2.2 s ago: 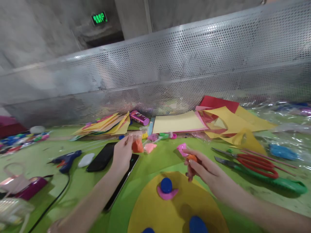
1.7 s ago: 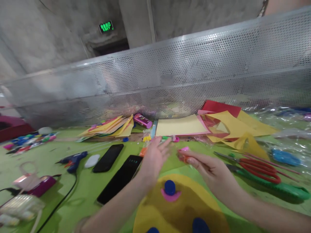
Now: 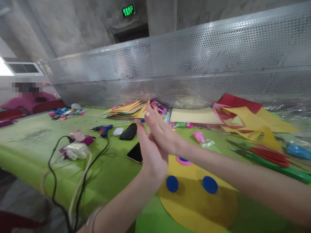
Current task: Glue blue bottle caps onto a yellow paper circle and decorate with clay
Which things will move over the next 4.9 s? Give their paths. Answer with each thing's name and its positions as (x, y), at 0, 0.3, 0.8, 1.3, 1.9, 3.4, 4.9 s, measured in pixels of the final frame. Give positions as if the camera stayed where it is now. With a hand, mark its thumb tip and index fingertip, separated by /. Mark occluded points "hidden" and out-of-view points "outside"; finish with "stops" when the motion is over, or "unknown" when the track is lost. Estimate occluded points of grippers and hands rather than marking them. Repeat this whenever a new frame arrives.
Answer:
orange clay piece: hidden (157, 140) (164, 150) (172, 179) (172, 195) (172, 192) (171, 192)
left hand: (140, 119)/(157, 107) (149, 133)/(160, 130) (155, 146)/(159, 132) (169, 181)/(169, 180) (166, 198)/(165, 197) (167, 188)/(174, 167) unknown
right hand: (145, 113)/(148, 105) (142, 111)/(147, 128) (168, 153)/(161, 151) (173, 188)/(172, 180) (175, 196)/(170, 193) (175, 188)/(178, 197) (178, 193)/(181, 195)

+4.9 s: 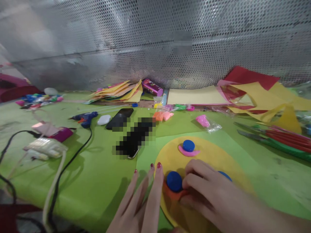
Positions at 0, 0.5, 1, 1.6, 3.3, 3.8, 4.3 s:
orange clay piece: (173, 194) (175, 196) (172, 192) (182, 194) (164, 190) (169, 191) (175, 191)
right hand: (182, 195)/(187, 199) (180, 192)/(183, 198) (186, 188)/(185, 196) (187, 187)/(186, 196) (206, 126)/(202, 129) (203, 128)/(200, 130) (202, 129)/(199, 131)

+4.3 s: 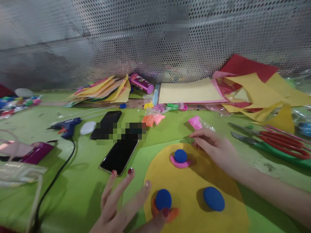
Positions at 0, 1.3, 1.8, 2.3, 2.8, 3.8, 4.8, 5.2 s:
bag of green clay: (173, 107) (173, 107) (173, 107) (173, 107) (183, 101) (182, 136) (178, 132) (180, 139)
right hand: (195, 138)/(192, 138) (194, 139)/(191, 140) (195, 139)/(192, 140) (186, 122)/(185, 116) (182, 98)/(183, 97) (199, 136)/(189, 145) (194, 132)/(182, 127) (195, 132)/(187, 134)

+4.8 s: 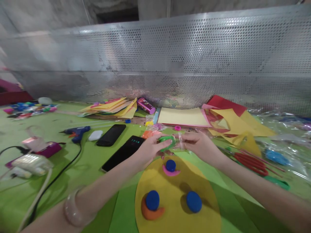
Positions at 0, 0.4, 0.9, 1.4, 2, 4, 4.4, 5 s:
green clay piece: hidden hidden hidden hidden (184, 137) (166, 157) (170, 156) (175, 153)
left hand: (173, 141)/(173, 139) (172, 138)/(173, 144) (172, 138)/(174, 145) (175, 143)/(173, 150) (170, 137)/(170, 144) unknown
right hand: (178, 142)/(171, 139) (179, 142)/(174, 144) (178, 144)/(173, 144) (178, 145)/(174, 148) (180, 138)/(178, 140) (159, 206)/(171, 152) (158, 205)/(166, 150) (192, 132)/(174, 125)

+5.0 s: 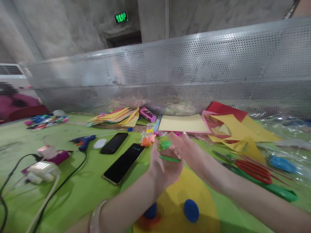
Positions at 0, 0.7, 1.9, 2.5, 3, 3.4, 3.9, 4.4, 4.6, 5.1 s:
green clay piece: (170, 159) (161, 154) (162, 151) (166, 150) (176, 139) (193, 153) (194, 195) (193, 227) (190, 227) (187, 219)
left hand: (161, 138)/(177, 141) (154, 133)/(175, 134) (158, 133)/(180, 133) (159, 135)/(181, 136) (167, 128)/(190, 142) (189, 161)/(187, 152) (189, 198)/(188, 194) (185, 229)/(179, 227) (181, 223)/(178, 221) (184, 217)/(178, 213)
right hand: (182, 137)/(169, 132) (160, 182)/(166, 147) (166, 168)/(169, 140) (172, 162)/(172, 137) (178, 142)/(176, 143) (192, 152)/(192, 153) (199, 201)/(196, 198) (200, 232)/(192, 232) (199, 228)/(191, 232) (199, 222)/(196, 232)

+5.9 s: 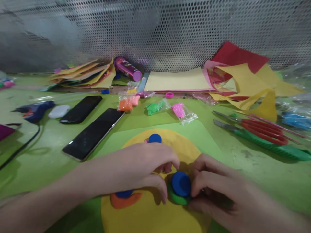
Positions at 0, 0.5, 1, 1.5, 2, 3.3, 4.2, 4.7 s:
green clay piece: (178, 199) (181, 199) (183, 198) (180, 196) (177, 195) (179, 197) (186, 198) (193, 197)
left hand: (171, 193)/(170, 176) (179, 195)/(179, 168) unknown
right hand: (195, 198)/(197, 205) (191, 192)/(194, 199) (195, 189)/(195, 200) (202, 160)/(204, 174) (204, 164)/(208, 181) (207, 166)/(208, 179) (206, 162)/(206, 171) (207, 159)/(207, 169)

